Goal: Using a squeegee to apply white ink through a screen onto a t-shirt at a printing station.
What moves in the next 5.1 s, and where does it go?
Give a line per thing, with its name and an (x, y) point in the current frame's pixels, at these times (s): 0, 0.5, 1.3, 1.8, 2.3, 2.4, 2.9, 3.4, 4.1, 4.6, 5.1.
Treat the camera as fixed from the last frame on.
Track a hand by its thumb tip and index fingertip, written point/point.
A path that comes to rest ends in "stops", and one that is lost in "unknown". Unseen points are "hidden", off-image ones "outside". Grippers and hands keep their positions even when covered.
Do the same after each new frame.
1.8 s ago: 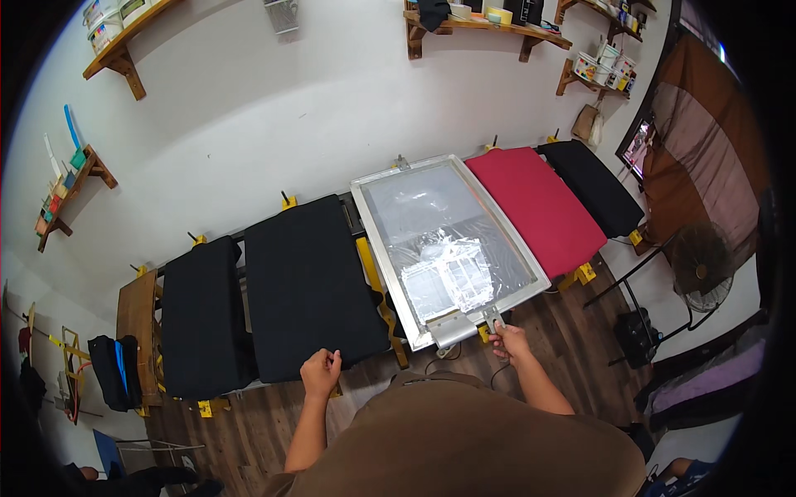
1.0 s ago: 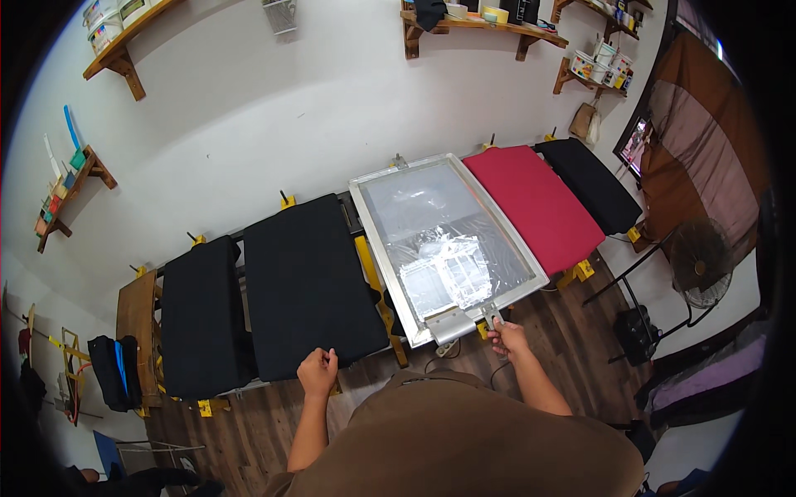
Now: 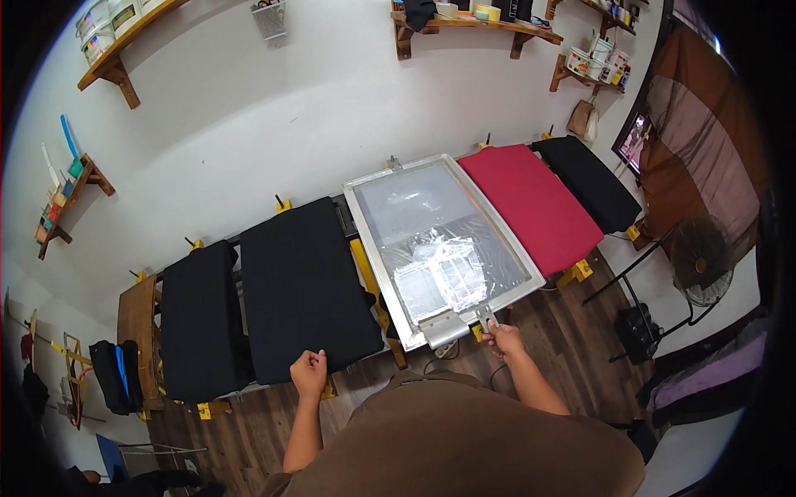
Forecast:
left hand: (321, 351)/(317, 361) (319, 352)/(315, 364) (325, 355)/(321, 367) (325, 356)/(321, 367) (325, 356)/(321, 367) (325, 356)/(321, 367) (326, 356)/(321, 368) (326, 356)/(322, 367) (340, 366)/(330, 376) (336, 361)/(327, 374) (363, 343)/(352, 349)
right hand: (488, 320)/(486, 332) (488, 319)/(485, 332) (489, 320)/(486, 333) (489, 320)/(488, 334) (489, 321)/(488, 335) (489, 321)/(488, 335) (489, 320)/(488, 334) (490, 320)/(487, 335) (489, 321)/(485, 334) (455, 351)/(459, 328) (443, 339)/(433, 325)

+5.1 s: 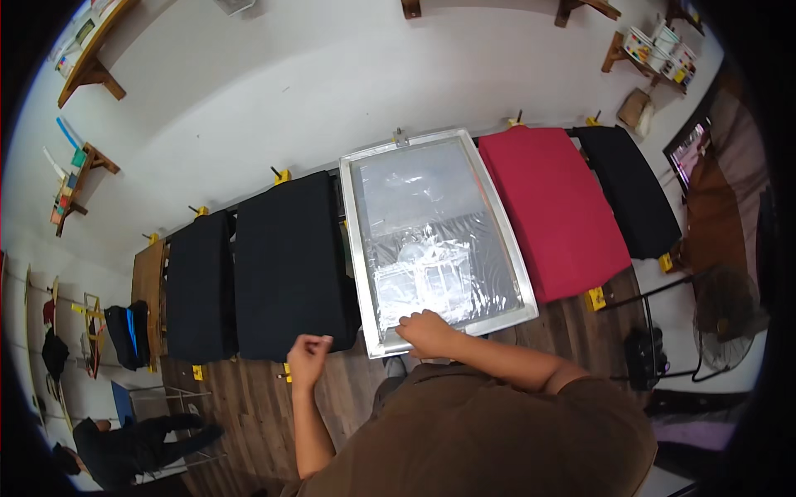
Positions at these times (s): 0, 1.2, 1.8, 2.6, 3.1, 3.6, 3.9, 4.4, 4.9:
metal-handled squeegee: (418, 335) (414, 322) (398, 268) (399, 267) (406, 309) (392, 254) stops
left hand: (331, 342)/(321, 344) (405, 326)/(400, 322) (389, 288)/(386, 279) (391, 286)/(386, 277) (396, 312)/(393, 309) (386, 274)/(383, 264) stops
right hand: (415, 350)/(407, 334) (415, 328)/(416, 316) (403, 285)/(403, 274) (403, 284)/(405, 273) (415, 307)/(411, 303) (399, 270)/(400, 258) stops

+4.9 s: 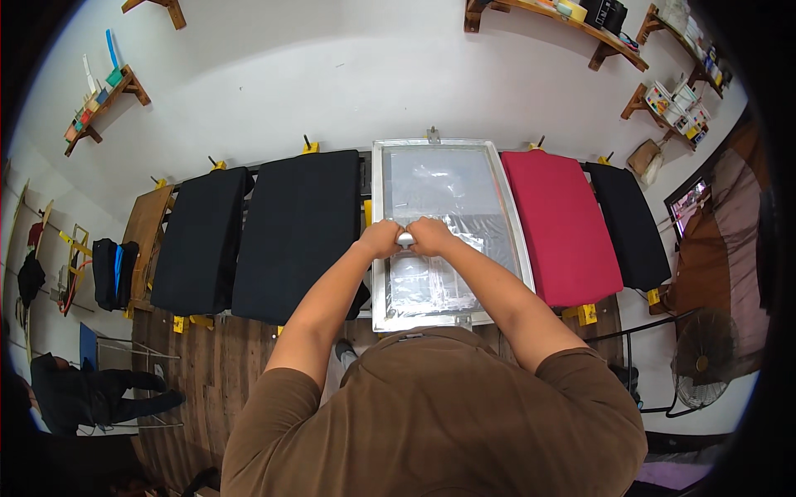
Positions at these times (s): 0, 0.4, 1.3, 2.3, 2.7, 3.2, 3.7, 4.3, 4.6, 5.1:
metal-handled squeegee: (405, 239) (406, 241) (409, 254) (413, 284) (413, 295) (413, 301) (410, 260) (410, 246) (412, 257) (413, 284)
left hand: (398, 250)/(400, 240) (398, 252)/(398, 242) (401, 264)/(400, 257) (404, 292)/(401, 284) (405, 302)/(403, 295) (407, 308)/(403, 300) (403, 274)/(404, 265) (404, 257)/(403, 249) (402, 265)/(402, 257) (403, 289)/(407, 278)
right hand: (414, 249)/(416, 239) (414, 251)/(416, 240) (418, 264)/(420, 255) (422, 293)/(422, 283) (421, 304)/(423, 294) (420, 309)/(424, 298) (420, 274)/(420, 263) (419, 257)/(419, 246) (420, 265)/(419, 256) (426, 287)/(418, 274)

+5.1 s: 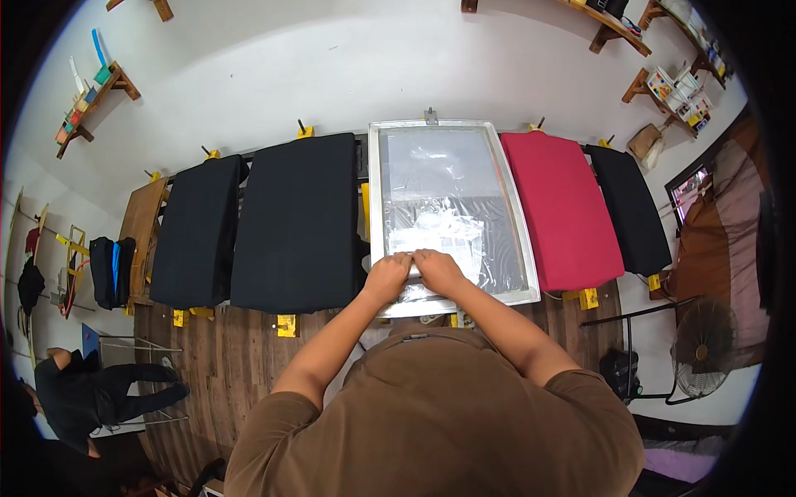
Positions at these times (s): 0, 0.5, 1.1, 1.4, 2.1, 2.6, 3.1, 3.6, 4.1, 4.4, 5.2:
metal-handled squeegee: (413, 268) (417, 291) (412, 248) (408, 229) (414, 231) (413, 231) (413, 246) (415, 268) (418, 296) (419, 297) (412, 243)
left hand: (403, 274)/(407, 263) (406, 291)/(410, 282) (403, 260)/(399, 252) (403, 241)/(395, 232) (401, 237)/(404, 231) (399, 237)/(400, 231) (400, 249)/(401, 246) (403, 272)/(402, 269) (405, 297)/(405, 296) (405, 299)/(404, 297) (401, 250)/(400, 246)
right hand: (426, 271)/(417, 258) (428, 293)/(423, 284) (424, 257)/(422, 249) (421, 237)/(419, 230) (422, 239)/(421, 231) (421, 239)/(419, 231) (422, 251)/(422, 243) (425, 272)/(425, 266) (427, 298)/(427, 291) (426, 300)/(426, 292) (421, 250)/(420, 240)

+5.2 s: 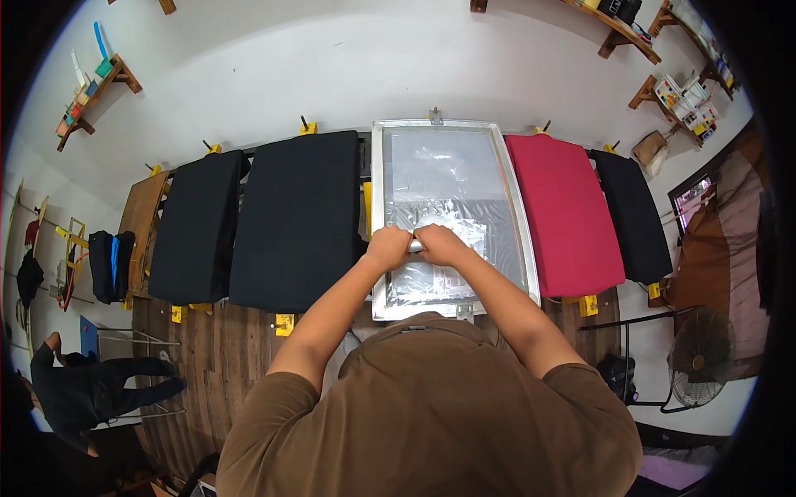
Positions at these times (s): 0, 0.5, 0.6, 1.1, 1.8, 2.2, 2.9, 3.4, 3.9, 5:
metal-handled squeegee: (414, 245) (419, 284) (419, 294) (414, 251) (414, 250) (415, 285) (415, 246) (417, 274) (419, 293) (418, 282)
left hand: (402, 252)/(402, 248) (408, 285)/(408, 282) (409, 293)/(409, 290) (403, 262)/(399, 258) (403, 259)/(402, 253) (405, 290)/(401, 287) (404, 260)/(400, 254) (407, 276)/(408, 273) (408, 296)/(406, 293) (408, 290)/(405, 286)
right hand: (423, 252)/(422, 242) (428, 289)/(426, 278) (429, 295)/(427, 285) (425, 262)/(422, 252) (423, 258)/(422, 248) (422, 292)/(423, 280) (425, 258)/(421, 246) (425, 279)/(423, 266) (427, 297)/(426, 287) (425, 288)/(426, 278)

